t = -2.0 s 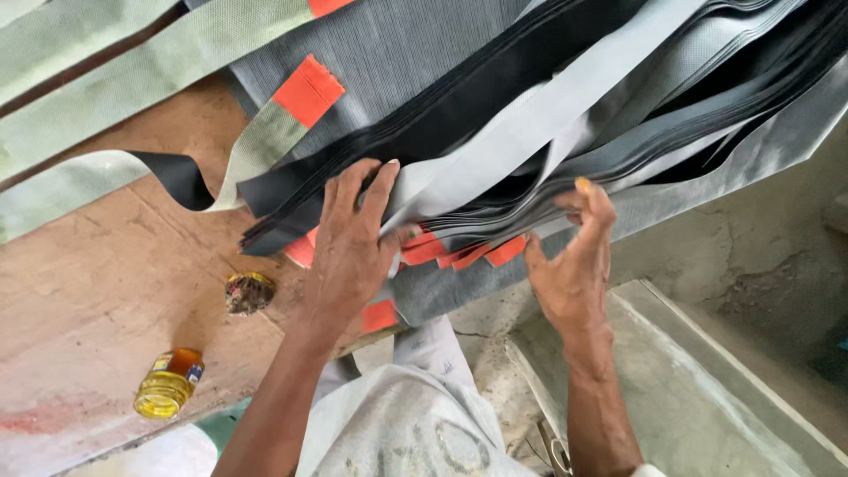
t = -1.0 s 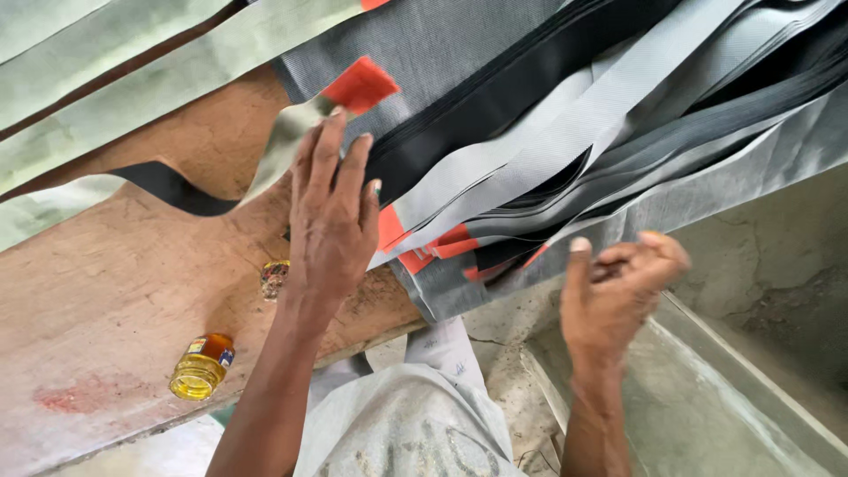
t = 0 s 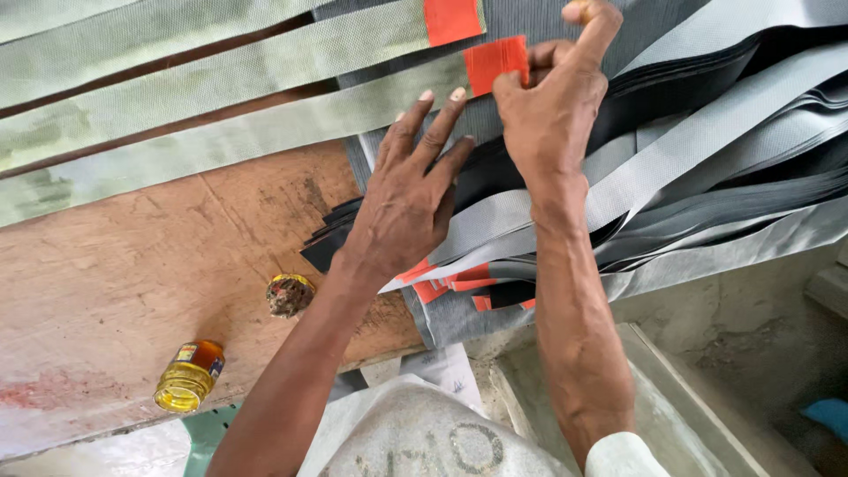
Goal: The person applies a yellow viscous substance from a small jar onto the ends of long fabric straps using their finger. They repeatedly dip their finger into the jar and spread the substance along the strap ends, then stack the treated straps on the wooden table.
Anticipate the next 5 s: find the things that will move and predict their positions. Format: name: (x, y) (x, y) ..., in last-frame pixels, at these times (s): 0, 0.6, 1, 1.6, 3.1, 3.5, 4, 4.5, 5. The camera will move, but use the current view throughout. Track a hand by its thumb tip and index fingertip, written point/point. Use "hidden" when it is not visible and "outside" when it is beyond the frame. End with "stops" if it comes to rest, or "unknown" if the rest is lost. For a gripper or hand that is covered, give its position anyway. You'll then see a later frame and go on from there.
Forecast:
pale green coated strap with orange tip: (238, 135) (250, 123) (253, 123) (261, 121) stops
gray strap with black backing and orange tip: hidden hidden hidden hidden (693, 265) (644, 279) (478, 357) (355, 424) (312, 412)
left hand: (442, 186)/(465, 141) (445, 172)/(458, 119) (446, 169)/(455, 114) (430, 164)/(431, 124) (604, 341)/(609, 292) (495, 373)/(497, 344) (356, 425)/(367, 397) outside/(253, 469) outside/(224, 463)
right hand: (508, 68)/(567, 15) (533, 71)/(570, 28) (546, 62)/(580, 16) (558, 71)/(577, 28) (608, 302)/(665, 296) (620, 271)/(675, 266) (511, 311)/(533, 311) (401, 373)/(420, 373) (385, 357)/(397, 358)

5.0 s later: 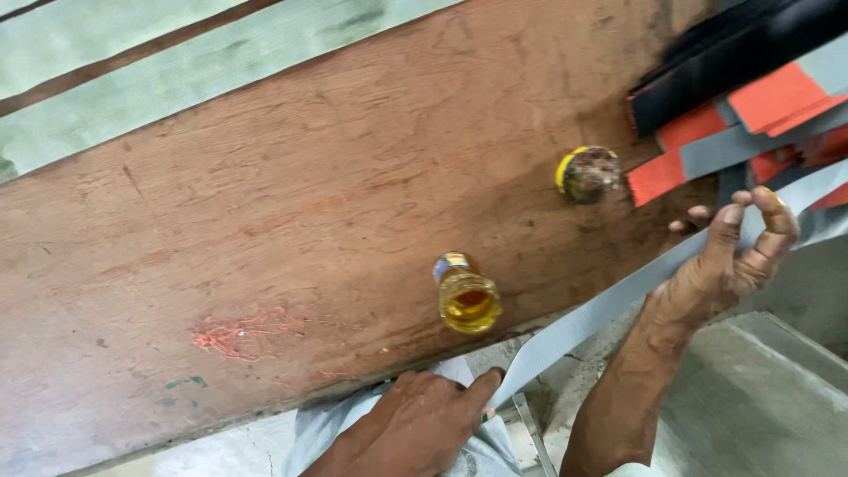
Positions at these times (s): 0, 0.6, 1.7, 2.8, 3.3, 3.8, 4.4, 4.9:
gray strap with black backing and orange tip: (636, 288) (593, 296) (333, 335) (327, 364) (293, 362) (304, 476) (373, 379) (394, 347)
left hand: (469, 414)/(490, 378) (421, 388)/(428, 352) (248, 373)/(222, 341) (380, 345)/(396, 320) (236, 393)/(213, 377) outside/(402, 473) (390, 383)/(390, 358) (393, 366)/(404, 352)
right hand: (734, 205)/(753, 204) (715, 245)/(768, 244) (638, 272)/(675, 273) (674, 361)/(710, 355) (633, 391)/(674, 393) outside (567, 318)/(626, 305) (580, 288)/(635, 279)

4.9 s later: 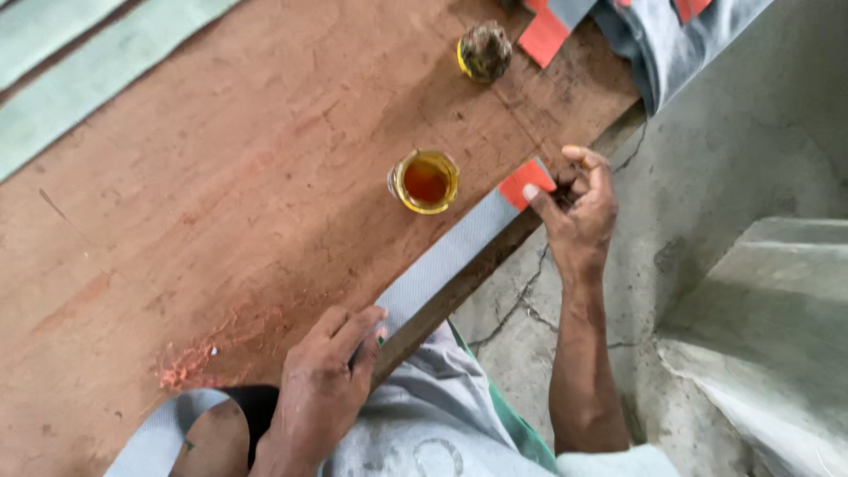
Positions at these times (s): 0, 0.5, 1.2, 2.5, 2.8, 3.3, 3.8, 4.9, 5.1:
gray strap with black backing and orange tip: (371, 318) (371, 307) (371, 313) (368, 316) (371, 318) (367, 317) (375, 316) (396, 276) (399, 279)
left hand: (376, 335)/(380, 310) (371, 327)/(379, 290) (372, 338)/(378, 297) (370, 330)/(376, 286) (372, 329)/(379, 289) (372, 332)/(379, 292) (370, 337)/(379, 291) (428, 307)/(448, 250) (429, 306)/(448, 248)
right hand: (529, 185)/(567, 147) (552, 163)/(604, 123) (451, 228)/(423, 177) (522, 259)/(549, 182) (528, 252)/(525, 189) (544, 242)/(529, 176) (547, 254)/(519, 193) (574, 235)/(543, 178) (558, 245)/(517, 188)

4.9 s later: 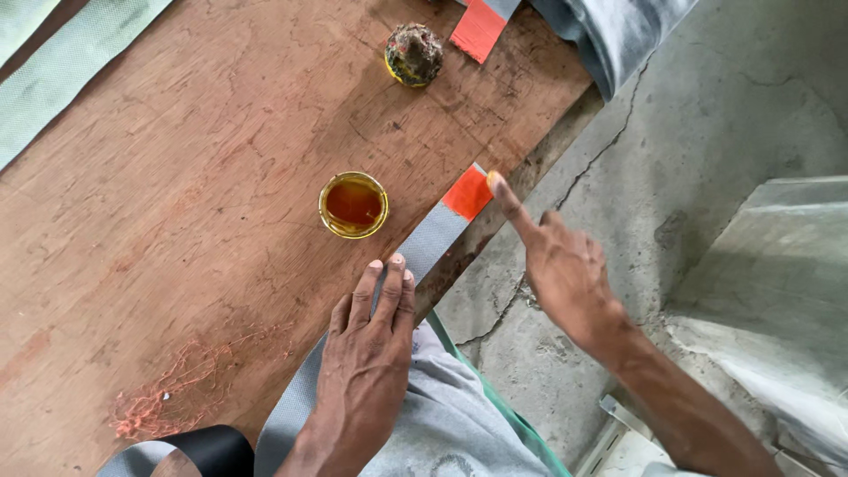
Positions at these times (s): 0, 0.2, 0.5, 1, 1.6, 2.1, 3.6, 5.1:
gray strap with black backing and orange tip: (351, 307) (354, 310) (351, 314) (354, 319) (335, 346) (328, 352) (317, 383) (264, 439)
left hand: (389, 334)/(403, 273) (389, 333)/(403, 271) (390, 332)/(400, 271) (375, 329)/(401, 274) (367, 355)/(340, 306) (349, 373)/(323, 326) (339, 396)/(301, 352) (263, 438)/(263, 409)
right hand: (541, 235)/(502, 179) (522, 251)/(471, 197) (514, 237)/(470, 192) (520, 247)/(480, 201) (442, 328)/(424, 267) (391, 261)/(354, 209) (477, 298)/(485, 192) (389, 408)/(343, 356)

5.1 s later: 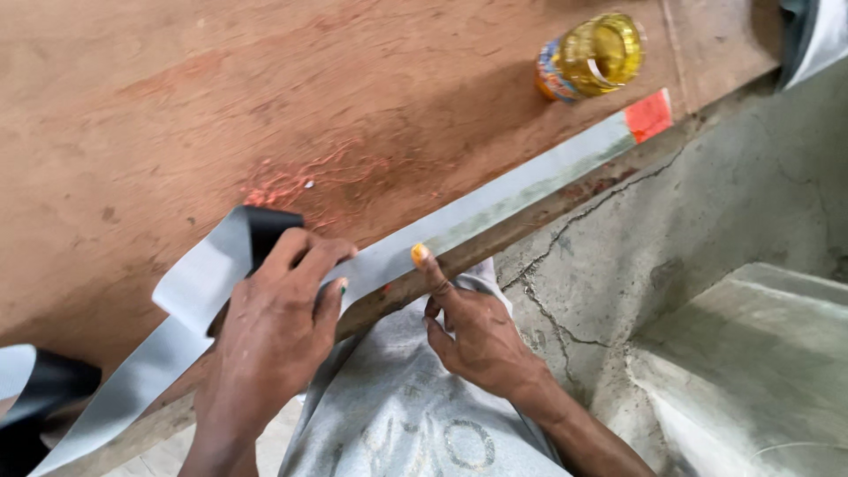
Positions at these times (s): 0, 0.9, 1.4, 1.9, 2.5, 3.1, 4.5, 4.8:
gray strap with black backing and orange tip: (342, 285) (309, 291) (312, 288) (302, 300) (352, 269) (362, 267) (295, 301) (298, 307)
left hand: (342, 283)/(351, 254) (294, 282)/(291, 262) (290, 278)/(293, 260) (290, 271)/(302, 255) (342, 249)/(345, 215) (345, 241)/(349, 211) (266, 295)/(261, 274) (285, 289)/(283, 264)
right hand: (432, 321)/(430, 244) (548, 227)/(613, 140) (554, 234)/(596, 145) (425, 331)/(377, 278) (595, 205)/(635, 108) (588, 148)/(597, 79) (560, 242)/(596, 153) (497, 285)/(525, 187)

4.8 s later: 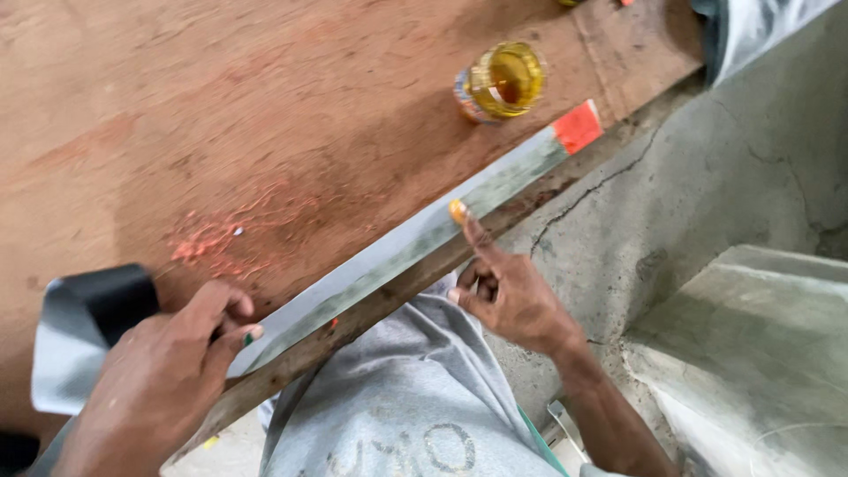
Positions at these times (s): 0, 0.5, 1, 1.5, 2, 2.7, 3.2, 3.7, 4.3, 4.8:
gray strap with black backing and orange tip: (258, 344) (254, 354) (232, 348) (260, 345) (267, 333) (264, 338) (268, 335) (266, 340) (254, 336) (244, 346)
left hand: (243, 329)/(240, 305) (226, 306)/(221, 305) (223, 306)/(213, 311) (241, 309)/(229, 298) (236, 297)/(220, 292) (235, 291)/(219, 293) (231, 293)/(217, 294) (227, 297)/(214, 297) (206, 369)/(187, 332) (170, 379)/(176, 346)
right hand: (454, 298)/(467, 200) (379, 357)/(342, 287) (429, 335)/(418, 308) (493, 259)/(498, 177) (567, 224)/(570, 148) (551, 224)/(546, 154) (528, 196)/(526, 113) (524, 157)/(516, 98) (600, 232)/(651, 127) (527, 241)/(545, 143)

